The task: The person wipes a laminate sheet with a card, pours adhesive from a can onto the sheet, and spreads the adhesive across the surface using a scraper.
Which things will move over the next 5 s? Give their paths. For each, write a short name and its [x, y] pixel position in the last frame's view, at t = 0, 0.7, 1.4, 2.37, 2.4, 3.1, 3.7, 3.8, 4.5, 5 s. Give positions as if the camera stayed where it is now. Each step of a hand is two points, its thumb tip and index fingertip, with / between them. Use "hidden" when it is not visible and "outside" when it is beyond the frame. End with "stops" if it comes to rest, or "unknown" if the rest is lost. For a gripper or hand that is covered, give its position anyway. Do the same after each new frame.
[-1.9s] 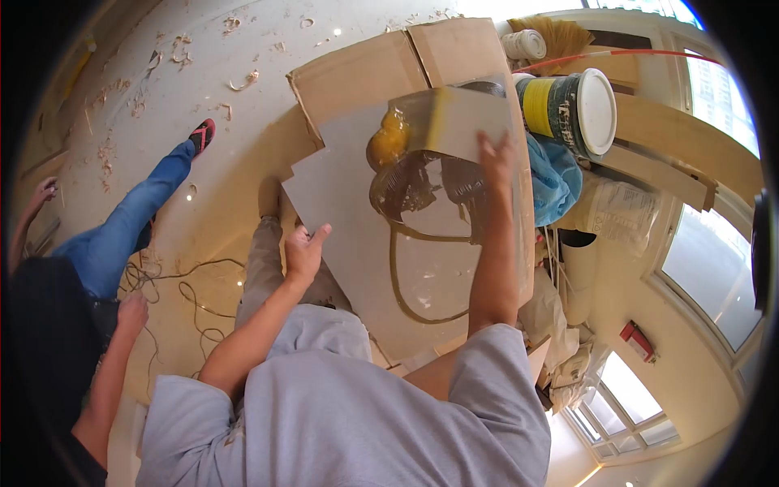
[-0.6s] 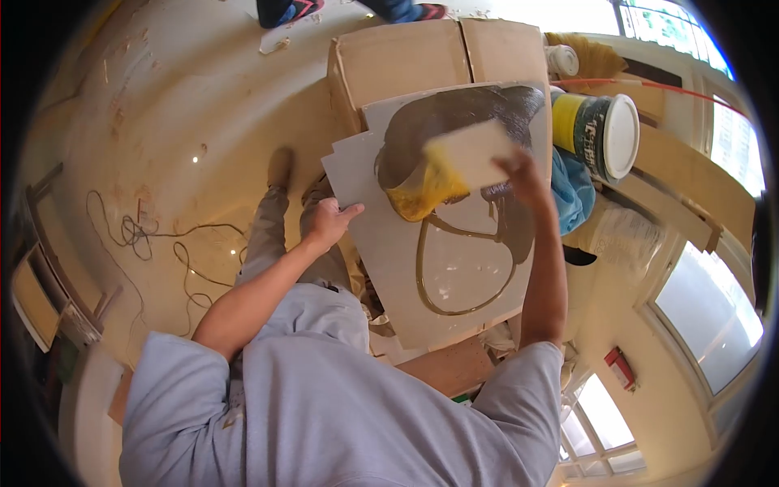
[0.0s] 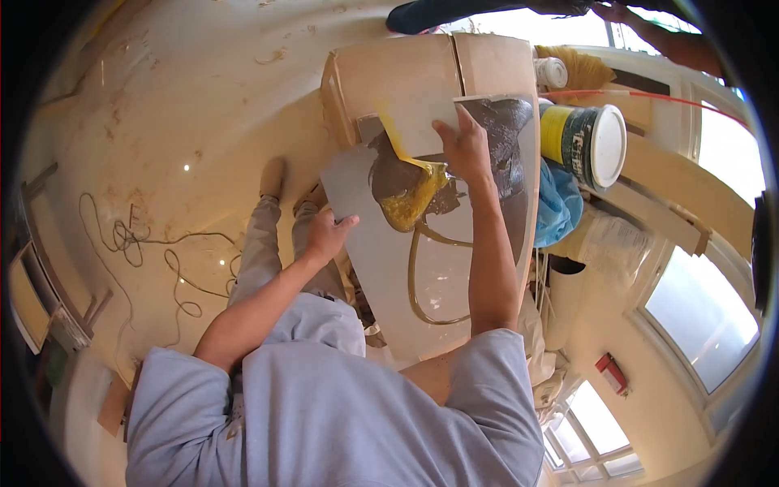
white rectangular scraper: [420, 127] [432, 110] [482, 139] [460, 193] [470, 197] [407, 133] [468, 126] [507, 149] [461, 135] [465, 139]
gray laminate sheet: [436, 225] [431, 221] [431, 221] [439, 219] [438, 218] [445, 218] [444, 208] [441, 207] [438, 214] [431, 222]
right hand: [441, 123]/[452, 109] [451, 113]/[459, 98] [496, 148]/[497, 133] [498, 215]/[489, 203] [502, 221]/[494, 210] [420, 174]/[423, 147] [478, 153]/[483, 138] [514, 168]/[518, 161] [491, 140]/[494, 130] [482, 141]/[483, 128]

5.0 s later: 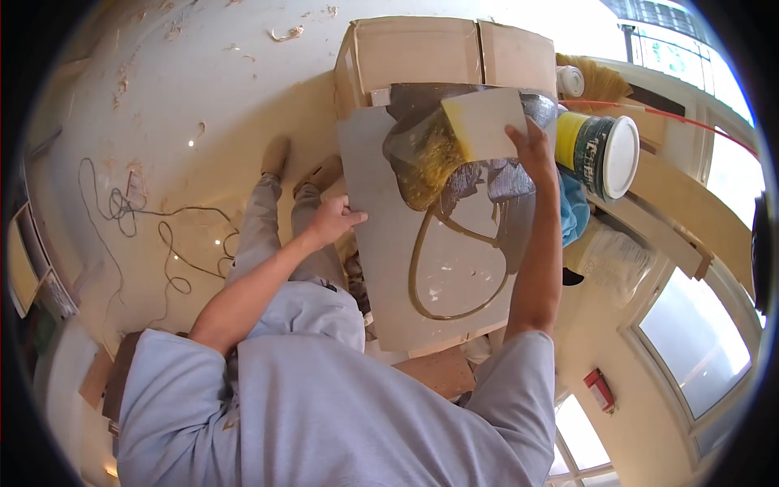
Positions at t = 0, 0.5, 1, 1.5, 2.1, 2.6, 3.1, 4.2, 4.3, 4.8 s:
white rectangular scraper: [486, 124] [421, 114] [441, 120] [443, 100] [472, 170] [430, 97] [409, 83] [403, 90] stops
gray laminate sheet: [441, 209] [442, 225] [445, 227] [448, 215] [452, 204] [445, 207] [444, 212] stops
left hand: [365, 212]/[353, 213] [368, 215]/[352, 218] [379, 216]/[362, 219] [375, 196]/[360, 202] [372, 198]/[358, 204] [373, 199]/[354, 205] [375, 198]/[356, 203] [375, 225]/[357, 227] stops
right hand: [504, 128]/[504, 115] [453, 116]/[457, 101] [469, 123]/[474, 109] [465, 99]/[471, 81] [485, 181]/[495, 170] [457, 95]/[462, 74] [433, 78]/[447, 57] [425, 80]/[432, 63] [426, 73]/[433, 62] [423, 81]/[429, 61]

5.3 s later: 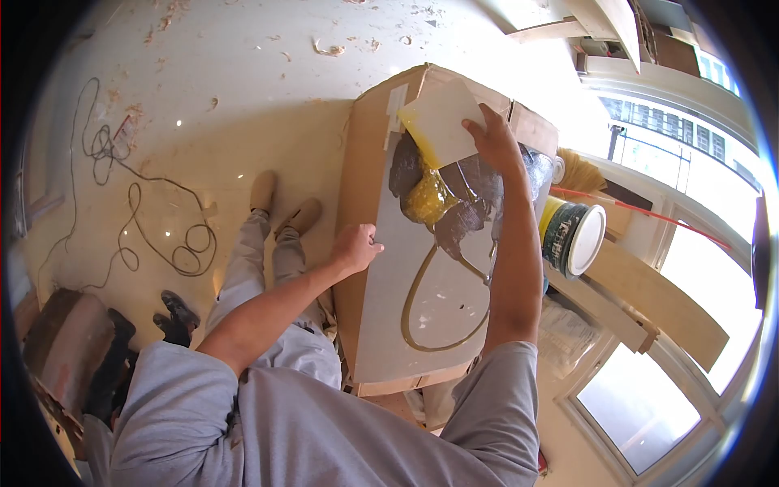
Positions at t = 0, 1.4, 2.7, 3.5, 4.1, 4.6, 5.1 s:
white rectangular scraper: [443, 124] [408, 129] [403, 109] [400, 110] [413, 108] [394, 94] [393, 90]
right hand: [466, 123]/[476, 107] [430, 125]/[438, 105] [427, 99]/[435, 84] [424, 100]/[427, 85] [436, 103]/[442, 81] [411, 86]/[413, 72] [411, 83]/[412, 67]

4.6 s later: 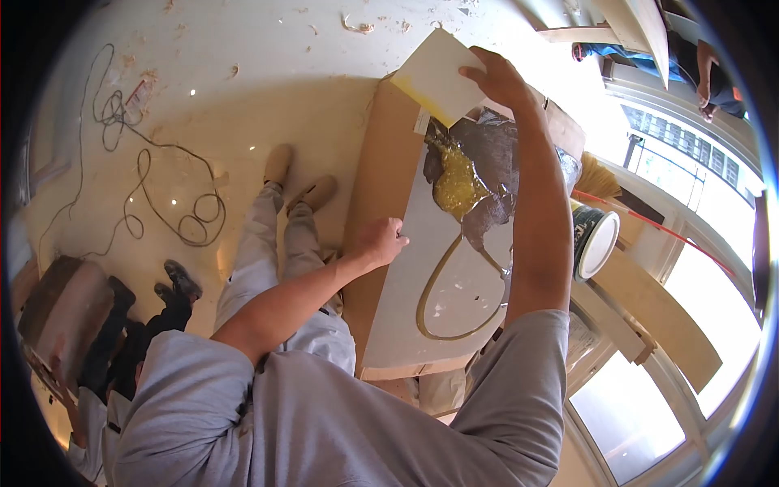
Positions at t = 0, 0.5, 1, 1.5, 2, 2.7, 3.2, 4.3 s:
white rectangular scraper: [439, 77] [439, 73] [462, 120] [531, 177] [455, 293] [553, 188] [524, 200] [493, 288]
left hand: [407, 239]/[392, 238] [408, 239]/[393, 237] [409, 241]/[393, 240] [392, 281]/[382, 284] [383, 289]/[376, 290] [384, 288]/[378, 293] [383, 290]/[377, 293] [388, 286]/[381, 286]
right hand: [460, 71]/[461, 58] [460, 69]/[461, 52] [484, 117]/[484, 99] [553, 189]/[559, 175] [489, 300]/[483, 292] [569, 197]/[571, 191] [547, 214]/[546, 206] [501, 306]/[506, 300]

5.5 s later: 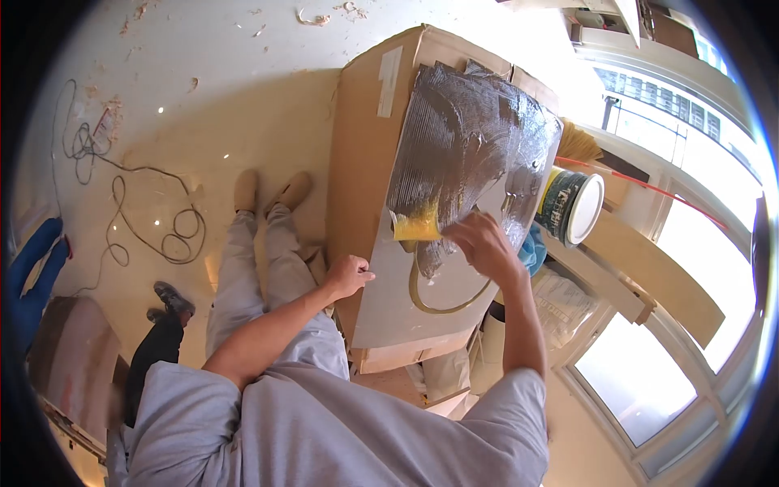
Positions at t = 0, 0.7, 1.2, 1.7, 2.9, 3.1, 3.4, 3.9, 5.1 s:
white rectangular scraper: [428, 226] [453, 255] [454, 88] [437, 96] [517, 152] [491, 144] [445, 99] [391, 175] [463, 160]
left hand: [374, 276]/[364, 278] [371, 272]/[361, 274] [374, 276]/[364, 277] [372, 273]/[361, 275] [376, 278]/[362, 283] [376, 282]/[362, 288] [376, 283]/[361, 289] [376, 283]/[360, 290] [378, 295]/[362, 300]
right hand: [458, 238]/[449, 230] [481, 276]/[477, 263] [483, 86]/[485, 84] [465, 94]/[469, 81] [533, 164]/[534, 156] [511, 153]/[513, 143] [468, 110]/[469, 99] [424, 164]/[416, 160] [489, 166]/[491, 154]

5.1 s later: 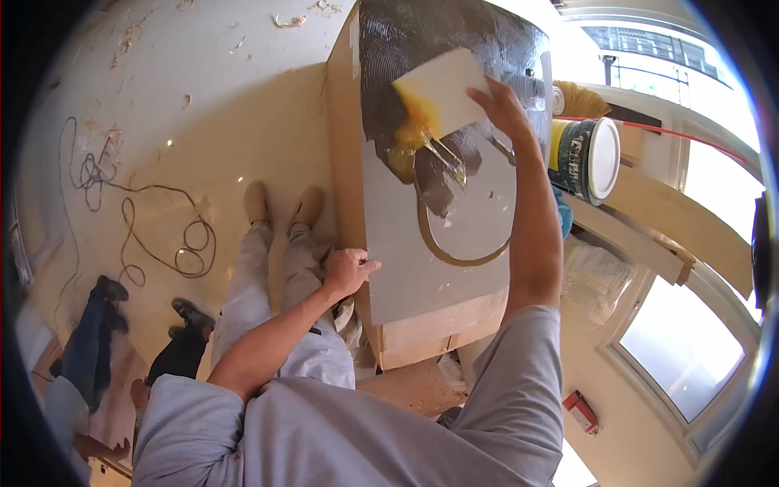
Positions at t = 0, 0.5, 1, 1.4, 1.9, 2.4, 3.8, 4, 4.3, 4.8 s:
white rectangular scraper: [443, 94] [443, 92] [390, 59] [377, 48] outside [386, 22] [374, 53] [353, 114] [461, 88] [375, 183]
gray laminate sheet: [448, 158] [447, 149] [449, 144] [447, 143] [442, 145] [444, 145] [442, 140] [443, 140] [444, 135] [446, 133]
right hand: [471, 92]/[472, 83] [479, 90]/[479, 81] [420, 51]/[424, 42] [408, 44]/[407, 33] outside [412, 14]/[411, 7] [396, 64]/[396, 50] [382, 102]/[374, 88] [490, 90]/[488, 80] [417, 166]/[406, 164]

